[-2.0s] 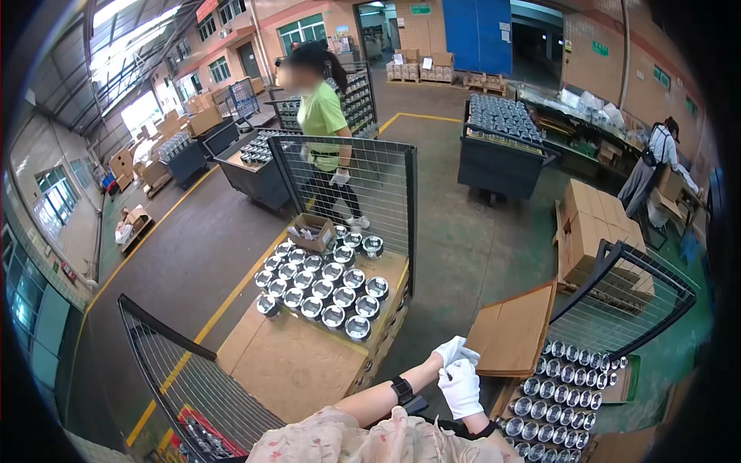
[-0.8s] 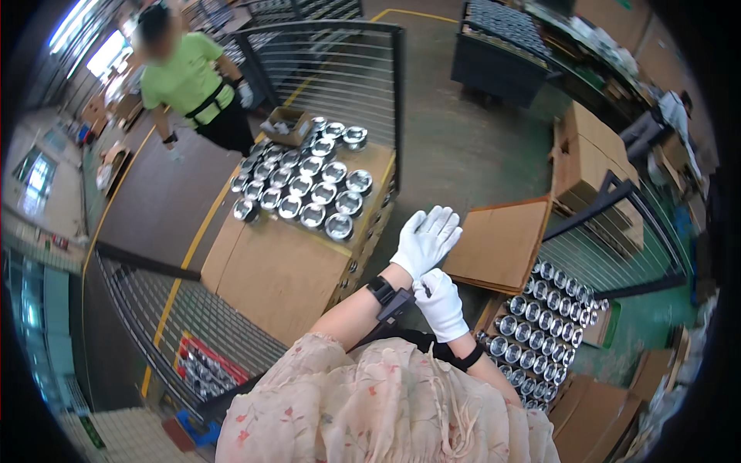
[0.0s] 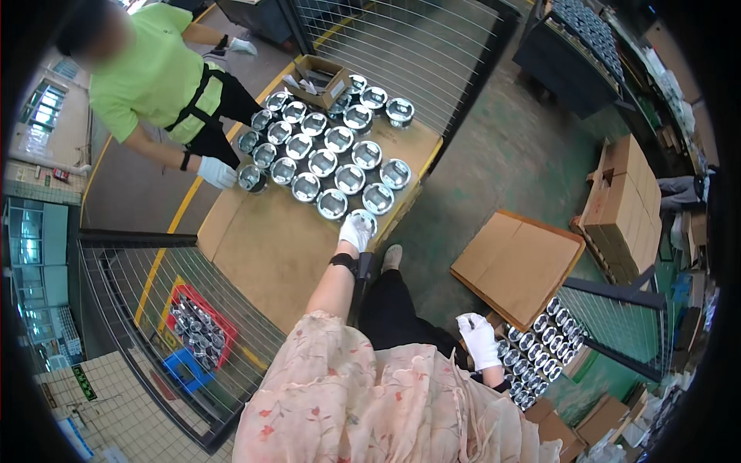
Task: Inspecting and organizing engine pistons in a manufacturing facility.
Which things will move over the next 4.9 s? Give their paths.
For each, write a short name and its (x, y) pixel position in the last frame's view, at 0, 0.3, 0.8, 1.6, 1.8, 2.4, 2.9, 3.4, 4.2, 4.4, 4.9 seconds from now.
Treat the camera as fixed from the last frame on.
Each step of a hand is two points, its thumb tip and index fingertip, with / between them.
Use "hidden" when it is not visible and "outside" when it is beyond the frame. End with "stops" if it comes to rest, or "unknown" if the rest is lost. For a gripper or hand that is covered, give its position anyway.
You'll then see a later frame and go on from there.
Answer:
silver piston with dark skirt: (362, 223) (365, 228) (422, 227) (615, 265) (619, 267) (612, 271) (598, 266) (579, 265) (559, 270) stops
left hand: (356, 213)/(360, 215) (361, 218)/(366, 220) (391, 202)/(414, 206) (620, 212)/(603, 219) (602, 219)/(600, 212) (596, 264)/(588, 210) (538, 281)/(547, 213) (530, 223)/(544, 222) (519, 237)/(525, 216) (512, 231)/(528, 229) (522, 243)/(528, 239)
right hand: (461, 320)/(461, 320) (469, 283)/(470, 284) (480, 240)/(470, 243) (588, 281)/(565, 243) (593, 282)/(580, 246) (583, 278)/(565, 247) (579, 273)/(577, 242) (563, 287)/(609, 254) (545, 289)/(593, 253) (543, 291)/(595, 254) (539, 286)/(580, 246)

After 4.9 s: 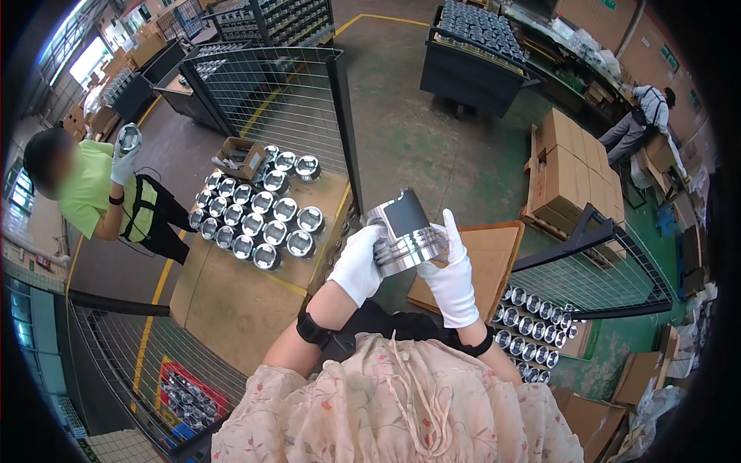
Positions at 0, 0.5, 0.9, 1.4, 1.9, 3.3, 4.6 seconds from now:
silver piston with dark skirt: (402, 233) (423, 245) (459, 259) (443, 312) (427, 329) (605, 141) (621, 295)
left hand: (381, 230)/(389, 226) (397, 241)/(407, 238) (436, 252)/(446, 255) (438, 287)/(439, 301) (422, 303)/(424, 314) (578, 142)/(591, 146) (605, 296)/(601, 295)
right hand: (418, 263)/(446, 213) (432, 238)/(458, 205) (496, 284)/(514, 269) (444, 370)/(460, 374) (438, 364)/(446, 361) (586, 165)/(584, 156) (635, 302)/(630, 306)

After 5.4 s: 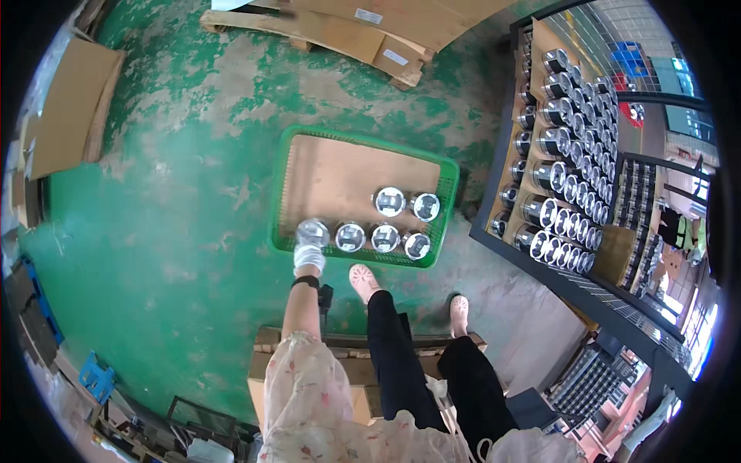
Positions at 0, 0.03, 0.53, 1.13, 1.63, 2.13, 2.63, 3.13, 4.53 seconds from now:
silver piston with dark skirt: (313, 235) (327, 234) (347, 241) hidden hidden hidden hidden hidden hidden
left hand: (323, 248)/(323, 235) (325, 254)/(325, 241) (339, 332)/(333, 326) (489, 287)/(481, 276) (524, 311)/(516, 306) (548, 318)/(542, 314) (628, 299)/(623, 294) (652, 269)/(649, 261) unknown
right hand: (648, 390)/(656, 377) (648, 390)/(656, 377) (634, 404)/(634, 402) (602, 427)/(600, 423) (608, 401)/(606, 399) (616, 388)/(614, 387) (641, 353)/(639, 351) (658, 312)/(657, 312) (710, 235)/(708, 227)

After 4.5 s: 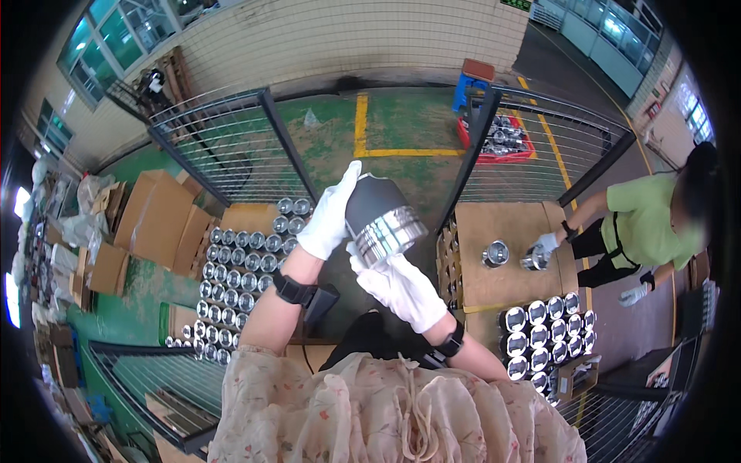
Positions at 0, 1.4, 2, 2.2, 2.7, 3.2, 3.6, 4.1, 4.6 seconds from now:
silver piston with dark skirt: (383, 219) (440, 243) (458, 278) (469, 294) (497, 283) stops
silver piston with dark skirt: (514, 318) (514, 318) (514, 318) (514, 318) (514, 318) (498, 320) (456, 296) (429, 226) (411, 199)
left hand: (353, 175)/(371, 179) (439, 278)/(415, 199) (446, 302)/(453, 245) (421, 296)/(424, 260) (365, 303)/(368, 280) (365, 307)/(368, 292) (381, 296)/(379, 287) (418, 246)/(425, 238) (386, 193)/(379, 181)
right hand: (394, 254)/(366, 247) (462, 223)/(429, 212) (446, 282)/(440, 285) (460, 304)/(459, 309) (492, 300)/(493, 300) (489, 317)/(487, 322) (470, 290)/(461, 296) (441, 213)/(424, 220) (426, 237)/(404, 228)

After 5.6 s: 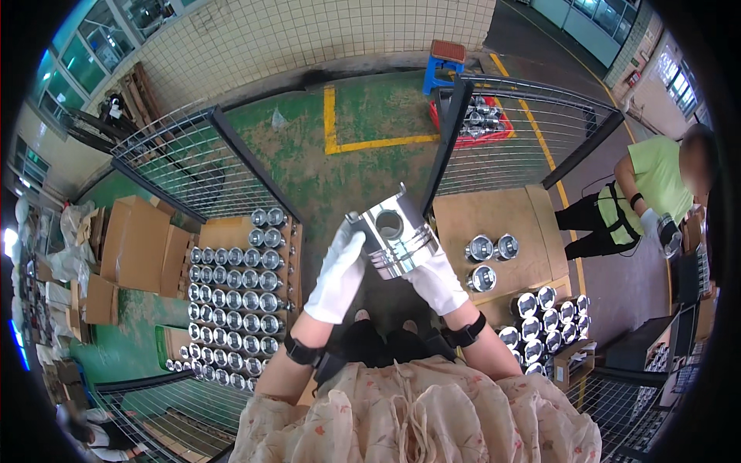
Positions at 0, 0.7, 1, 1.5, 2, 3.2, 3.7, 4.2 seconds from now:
silver piston with dark skirt: (393, 235) (389, 247) (419, 268) (477, 293) (509, 279) stops
silver piston with dark skirt: (526, 306) (526, 306) (526, 306) (526, 306) (526, 306) (484, 306) (436, 281) (423, 245)
left hand: (359, 236)/(365, 213) (390, 277)/(368, 222) (414, 303)/(402, 229) (442, 315)/(460, 263) (428, 277)/(432, 259) (396, 294)/(398, 279) (413, 271)/(427, 271) (390, 233)/(392, 198)
right hand: (407, 253)/(402, 222) (418, 243)/(399, 222) (436, 239)/(404, 235) (465, 304)/(455, 313) (498, 291)/(497, 289) (487, 310)/(480, 314) (460, 280)/(448, 276) (441, 287)/(420, 261)

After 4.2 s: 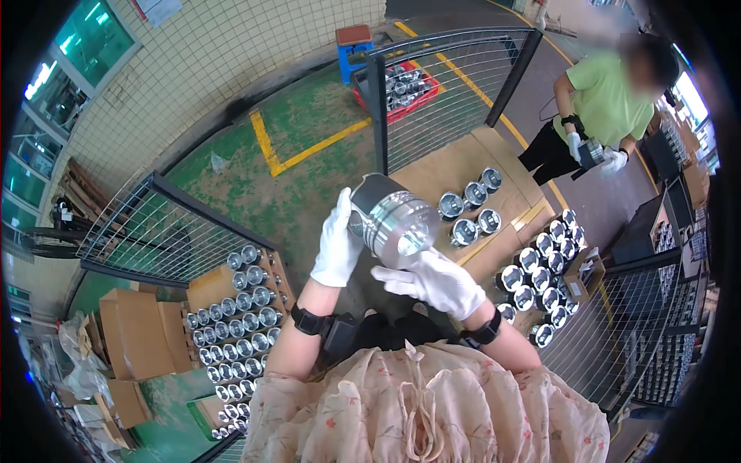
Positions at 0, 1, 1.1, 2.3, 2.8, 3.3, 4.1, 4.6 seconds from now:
silver piston with dark skirt: (391, 220) (429, 225) (428, 224) (372, 266) (389, 419) outside outside outside
left hand: (359, 224)/(348, 190) (381, 220)/(381, 199) (383, 227)/(379, 199) (357, 259)/(367, 254) (394, 409)/(366, 421) outside outside outside
right hand: (425, 253)/(397, 238) (426, 247)/(417, 216) (424, 245)/(423, 209) (395, 264)/(382, 226) (381, 376)/(364, 382) outside outside outside

